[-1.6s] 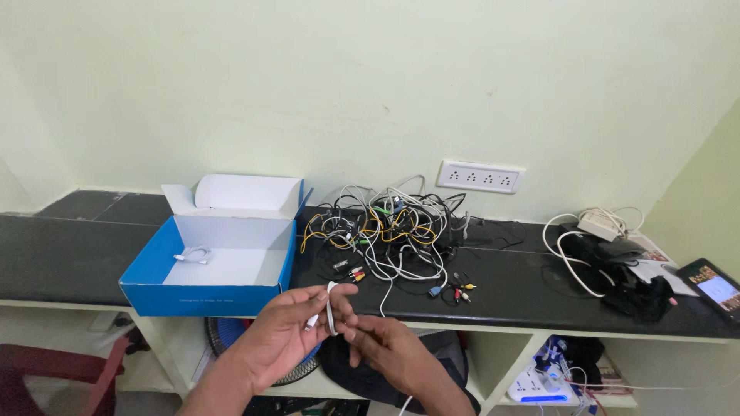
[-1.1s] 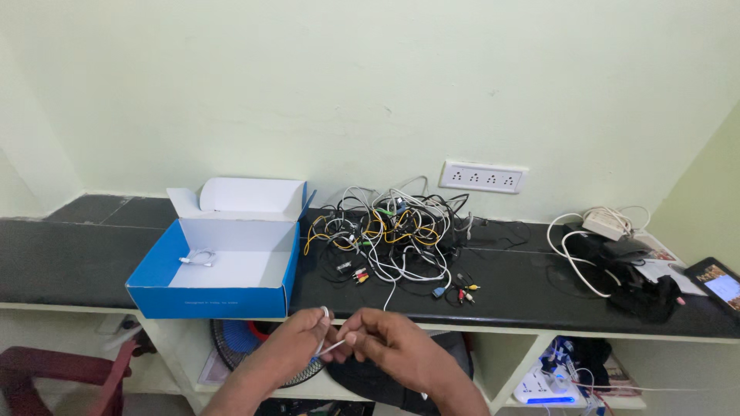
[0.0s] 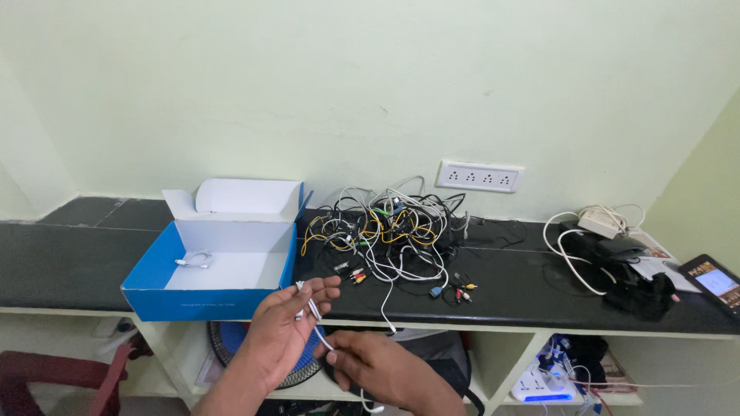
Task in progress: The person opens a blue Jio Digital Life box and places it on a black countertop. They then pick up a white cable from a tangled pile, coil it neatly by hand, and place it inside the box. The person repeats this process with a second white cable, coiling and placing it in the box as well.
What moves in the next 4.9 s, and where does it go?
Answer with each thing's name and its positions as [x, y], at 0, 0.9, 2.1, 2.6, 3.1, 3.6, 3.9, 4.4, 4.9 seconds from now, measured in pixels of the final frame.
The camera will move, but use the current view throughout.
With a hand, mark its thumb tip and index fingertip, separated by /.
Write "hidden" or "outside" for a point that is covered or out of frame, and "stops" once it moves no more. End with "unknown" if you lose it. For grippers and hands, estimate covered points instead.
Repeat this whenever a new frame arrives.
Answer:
white charging cable: [311, 310] [343, 344] [349, 331] [349, 325] [339, 314] [340, 324] [337, 330] [350, 342] [352, 326]
left hand: [307, 283]/[328, 282] [344, 299]/[346, 351] [354, 311]/[355, 306] [346, 302]/[338, 310] [334, 315]/[339, 314] [337, 329]/[338, 319] [336, 333]/[340, 317] [345, 341]/[357, 331] [339, 315]/[355, 302]
right hand: [332, 355]/[334, 364] [356, 308]/[355, 304] [365, 308]/[358, 307] [350, 330]/[358, 302] [350, 324]/[356, 324] [369, 299]/[365, 322] [369, 307]/[362, 313] [374, 308]/[365, 303] [359, 320]/[352, 320]

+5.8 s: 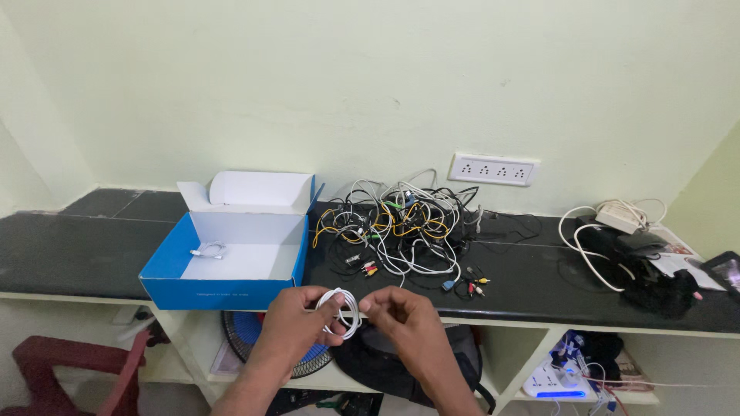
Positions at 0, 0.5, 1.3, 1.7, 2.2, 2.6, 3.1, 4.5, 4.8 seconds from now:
white charging cable: [339, 313] [347, 299] [339, 312] [341, 318] [343, 328] [339, 309] [342, 314] [325, 308] [326, 301]
left hand: [341, 297]/[345, 306] [342, 297]/[352, 297] [340, 297]/[348, 297] [346, 308]/[346, 302] [342, 306]/[346, 321] [341, 294]/[345, 292] [351, 304]/[355, 305] [325, 293]/[331, 304] [318, 292]/[328, 290]
right hand: [364, 307]/[364, 311] [353, 313]/[355, 324] [370, 304]/[367, 312] [371, 306]/[370, 312] [370, 311]/[361, 310] [365, 310]/[361, 282] [354, 322]/[365, 279] [340, 317]/[341, 307] [333, 322]/[342, 315]

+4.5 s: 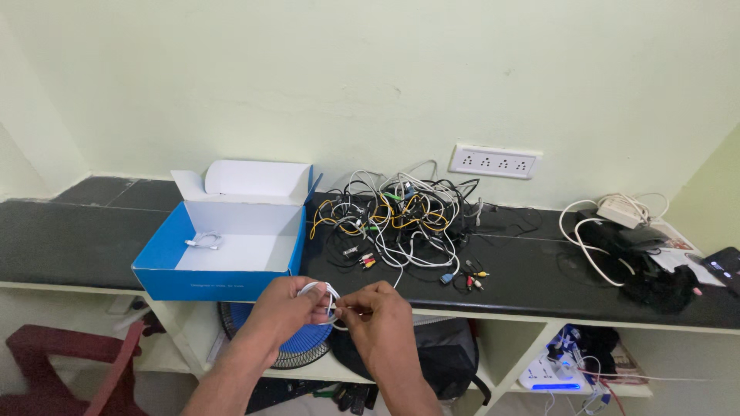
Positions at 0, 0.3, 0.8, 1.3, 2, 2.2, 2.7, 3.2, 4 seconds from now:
white charging cable: [324, 300] [325, 293] [320, 324] [345, 319] [326, 301] [324, 300] [323, 297] [327, 309] [333, 296]
left hand: [324, 285]/[330, 296] [317, 284]/[327, 281] [326, 305]/[338, 309] [343, 307]/[366, 299] [339, 289]/[339, 290] [329, 288]/[327, 285] [320, 286]/[326, 280] [332, 291]/[340, 298] [338, 278]/[346, 279]
right hand: [339, 310]/[341, 299] [332, 315]/[341, 308] [357, 291]/[361, 295] [367, 294]/[354, 295] [339, 314]/[343, 307] [337, 306]/[341, 302] [335, 299]/[341, 302] [368, 281]/[358, 296] [351, 303]/[342, 307]

